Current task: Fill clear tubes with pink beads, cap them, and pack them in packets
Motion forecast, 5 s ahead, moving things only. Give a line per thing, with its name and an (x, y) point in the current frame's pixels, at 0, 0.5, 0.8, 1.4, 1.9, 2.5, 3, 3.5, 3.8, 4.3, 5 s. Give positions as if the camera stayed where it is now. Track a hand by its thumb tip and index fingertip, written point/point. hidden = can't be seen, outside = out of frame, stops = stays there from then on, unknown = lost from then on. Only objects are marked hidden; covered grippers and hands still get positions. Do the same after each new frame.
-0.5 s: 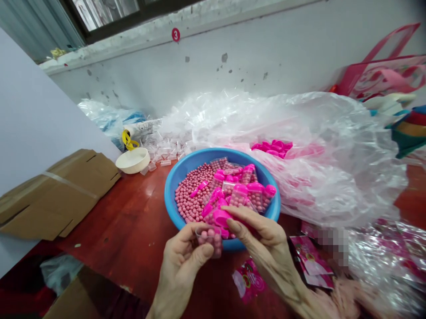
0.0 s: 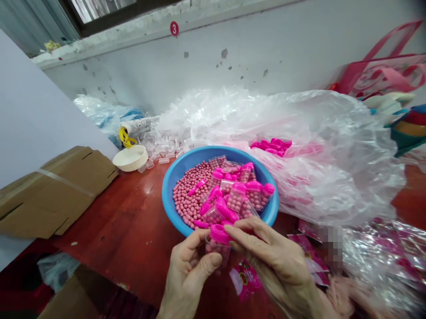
clear tube of pink beads: (217, 250) (222, 260) (225, 265) (230, 289) hidden hidden hidden (226, 300) (234, 305) hidden hidden
pink flip cap: (220, 234) (226, 245) (224, 249) (234, 276) (222, 275) (214, 287) (212, 290) (229, 283) (238, 289) (225, 281) (210, 273)
left hand: (220, 251)/(221, 239) (223, 256)/(227, 244) (232, 263)/(236, 249) (237, 292)/(240, 278) (223, 282)/(226, 276) (208, 288)/(216, 276) (207, 292)/(214, 280) (226, 298)/(229, 291) (238, 309)/(242, 298) (221, 293)/(229, 284) (210, 283)/(215, 276)
right hand: (233, 242)/(223, 226) (238, 247)/(229, 235) (238, 253)/(225, 240) (246, 296)/(232, 274) (231, 282)/(224, 268) (233, 302)/(216, 287) (232, 303)/(213, 282) (237, 280)/(240, 261) (249, 292)/(241, 261) (228, 294)/(224, 260) (219, 283)/(211, 258)

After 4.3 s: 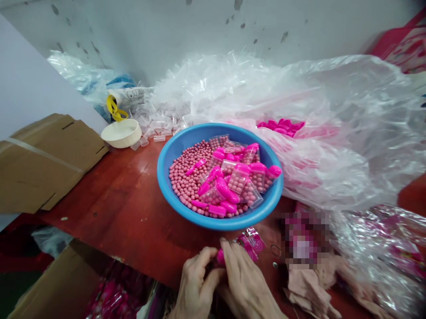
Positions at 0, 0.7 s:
pink flip cap: (220, 257) (206, 249)
left hand: (216, 267)/(224, 259) (205, 257)/(210, 252)
right hand: (223, 268)/(221, 238) (214, 258)/(207, 235)

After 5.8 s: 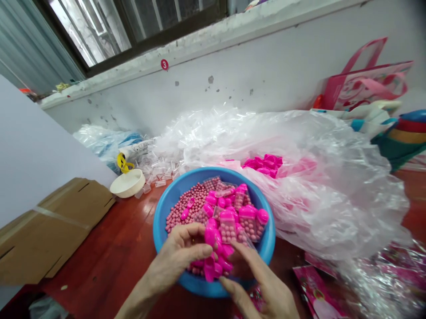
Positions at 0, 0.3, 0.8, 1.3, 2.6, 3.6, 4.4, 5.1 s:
clear tube of pink beads: (212, 184) (212, 184) (213, 182) (212, 184) outside outside hidden hidden
pink flip cap: (212, 237) (227, 251) (234, 252) (235, 251) outside outside outside outside
left hand: (217, 250)/(212, 247) (225, 255)/(225, 264) (214, 182)/(212, 176) (211, 182)/(208, 178) outside outside outside outside/(221, 316)
right hand: (227, 280)/(231, 245) (224, 279)/(224, 254) (226, 272)/(232, 260) (226, 270)/(231, 263) outside outside outside outside

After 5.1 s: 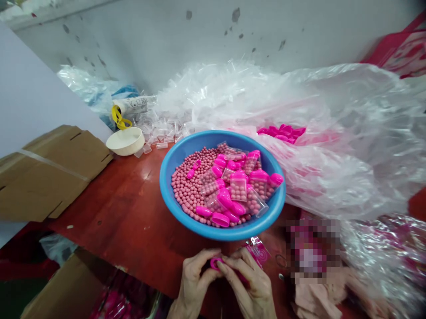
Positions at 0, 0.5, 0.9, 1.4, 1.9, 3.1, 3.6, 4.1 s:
pink flip cap: (216, 263) (228, 261) (226, 266) (209, 267) (210, 270) (229, 264) (234, 259) (241, 253)
left hand: (224, 266)/(224, 254) (228, 275)/(229, 271) (228, 275)/(232, 277) (215, 262)/(224, 262) (209, 270)/(217, 253) (236, 278)/(237, 277) unknown
right hand: (224, 264)/(219, 264) (246, 262)/(245, 247) (227, 296)/(225, 251) (222, 283)/(210, 253) (225, 280)/(212, 253) (226, 285)/(225, 245) unknown

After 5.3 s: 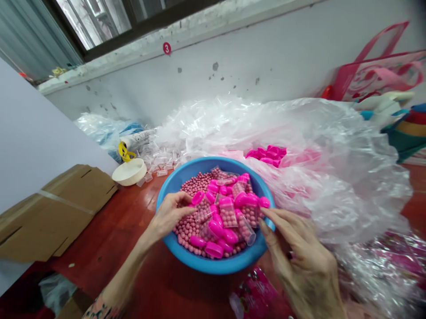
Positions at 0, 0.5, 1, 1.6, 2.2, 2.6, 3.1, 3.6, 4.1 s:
clear tube of pink beads: (216, 173) (216, 173) (214, 174) (212, 175) (191, 206) (206, 303) (206, 300) (202, 304) hidden
pink flip cap: (216, 229) (219, 220) (217, 231) (216, 232) (223, 226) (239, 308) (224, 300) (214, 302) (215, 301)
left hand: (196, 208)/(194, 207) (212, 208)/(214, 208) (224, 173)/(225, 168) (216, 174)/(214, 170) (193, 204)/(195, 197) (201, 304)/(214, 306) (209, 304)/(213, 295) (218, 305)/(218, 304) (213, 305)/(218, 312)
right hand: (264, 226)/(259, 210) (222, 222)/(222, 217) (220, 231)/(222, 223) (219, 231)/(220, 222) (225, 233)/(223, 229) (245, 312)/(228, 277) (220, 306)/(217, 297) (216, 304)/(210, 297) (222, 306)/(211, 283)

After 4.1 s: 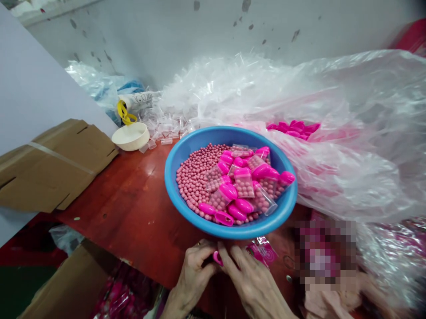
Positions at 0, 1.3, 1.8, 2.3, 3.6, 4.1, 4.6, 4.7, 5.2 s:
clear tube of pink beads: hidden (216, 283) (224, 303) (225, 279) (225, 282) (219, 272) (220, 291) (219, 300) (211, 194)
pink flip cap: (218, 258) (230, 276) (230, 282) (239, 270) (235, 274) (228, 259) (230, 283) (231, 291) (213, 185)
left hand: (217, 262)/(223, 267) (238, 286)/(235, 275) (219, 259)/(236, 282) (236, 283)/(237, 284) (236, 278)/(236, 263) (225, 269)/(225, 244) (235, 292)/(232, 271) unknown
right hand: (230, 264)/(218, 245) (237, 305)/(235, 279) unknown

